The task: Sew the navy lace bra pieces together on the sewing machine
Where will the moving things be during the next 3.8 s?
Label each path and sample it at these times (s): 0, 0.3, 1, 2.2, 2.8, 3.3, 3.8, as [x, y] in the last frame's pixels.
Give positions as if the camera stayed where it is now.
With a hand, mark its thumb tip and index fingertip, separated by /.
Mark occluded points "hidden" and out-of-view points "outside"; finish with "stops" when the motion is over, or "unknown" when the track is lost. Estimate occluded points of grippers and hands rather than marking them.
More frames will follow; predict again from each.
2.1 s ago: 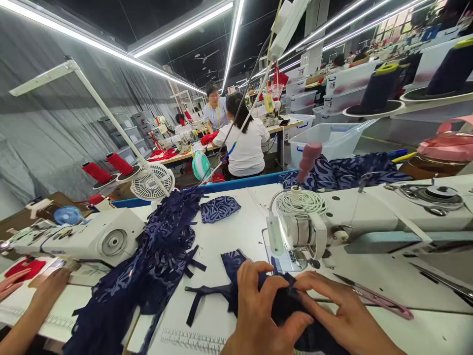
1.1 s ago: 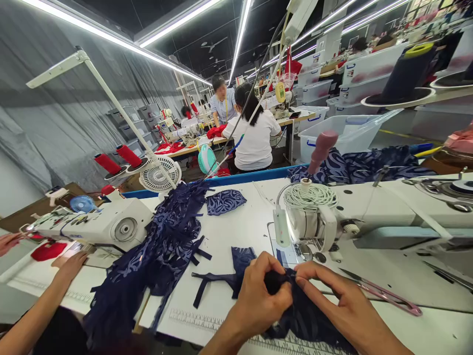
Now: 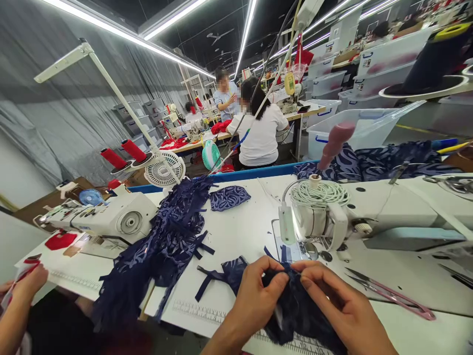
navy lace bra: [285, 301] [286, 303] [288, 304] [271, 293] [256, 295] [259, 281] [278, 283]
left hand: [285, 274]/[284, 279] [284, 277]/[286, 278] [292, 285]/[290, 283] [269, 274]/[267, 279] [240, 273]/[239, 279] [279, 253]/[282, 258] [297, 259]/[301, 256]
right hand: [301, 277]/[303, 284] [300, 280]/[302, 287] [299, 278]/[303, 289] [289, 289]/[286, 290] [252, 285]/[255, 295] [282, 264]/[292, 273] [318, 279]/[307, 274]

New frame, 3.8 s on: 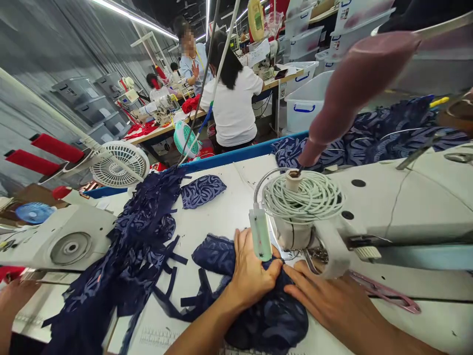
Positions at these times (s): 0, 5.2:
navy lace bra: [255, 294] [254, 274]

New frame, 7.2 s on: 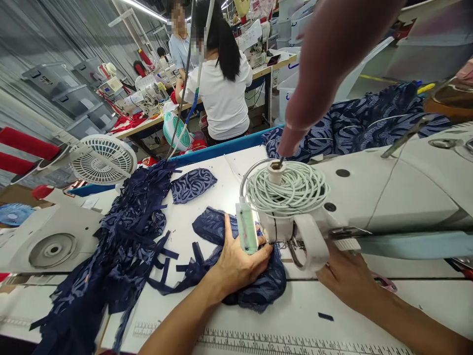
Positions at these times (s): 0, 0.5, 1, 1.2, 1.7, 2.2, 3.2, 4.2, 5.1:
left hand: [266, 255]/[272, 248] [266, 255]/[272, 247] [265, 252]/[272, 247] [266, 253]/[272, 248] [268, 255]/[274, 250] [292, 292]/[281, 280] [291, 289]/[294, 273] [286, 286]/[274, 250] [281, 283]/[272, 249]
right hand: [320, 252]/[311, 264] [321, 250]/[311, 259] [321, 252]/[301, 247] [321, 250]/[299, 244] [340, 323]/[311, 310] [345, 264]/[320, 259] [306, 266]/[285, 262] [311, 274]/[284, 276] [313, 278]/[284, 273]

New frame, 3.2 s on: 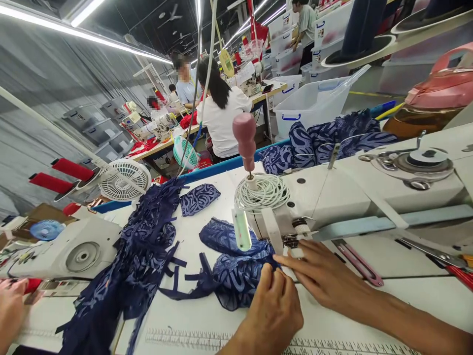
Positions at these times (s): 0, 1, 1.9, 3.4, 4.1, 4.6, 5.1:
navy lace bra: [238, 264] [239, 265] [241, 261] [243, 263] [239, 256] [238, 257] [236, 251]
left hand: [288, 289]/[291, 275] [282, 285]/[273, 255] [276, 280]/[271, 254] [278, 270]/[273, 251] [266, 262]/[270, 250] [268, 267]/[274, 254] [264, 260]/[267, 254]
right hand: [299, 266]/[280, 263] [300, 270]/[279, 275] [304, 275]/[280, 272] [302, 277]/[286, 283] [296, 274]/[277, 263] [302, 274]/[278, 266] [302, 266]/[277, 256]

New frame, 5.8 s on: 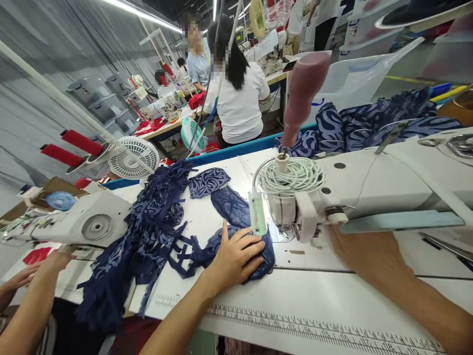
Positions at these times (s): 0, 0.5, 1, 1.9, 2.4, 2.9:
navy lace bra: [235, 239] [230, 255] [230, 259] stops
pink thread snips: [380, 256] [380, 256] [380, 256] [380, 256] [335, 261] [300, 264]
left hand: [263, 257]/[266, 245] [267, 297]/[263, 292] [279, 294]/[269, 266] [263, 268]/[267, 263] [262, 264]/[264, 256] [260, 263]/[264, 257]

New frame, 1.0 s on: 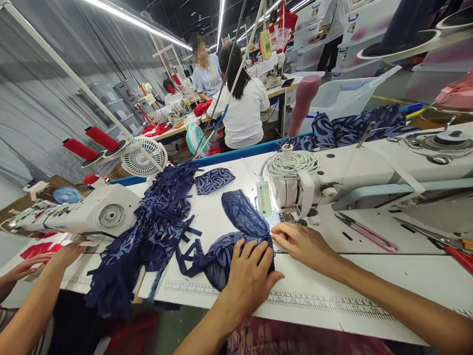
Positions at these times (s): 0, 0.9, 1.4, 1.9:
pink thread snips: [368, 233] [368, 233] [331, 240] [301, 245]
left hand: [283, 272]/[273, 249] [268, 252]/[271, 248] [267, 248]/[269, 242] [265, 247]/[269, 242]

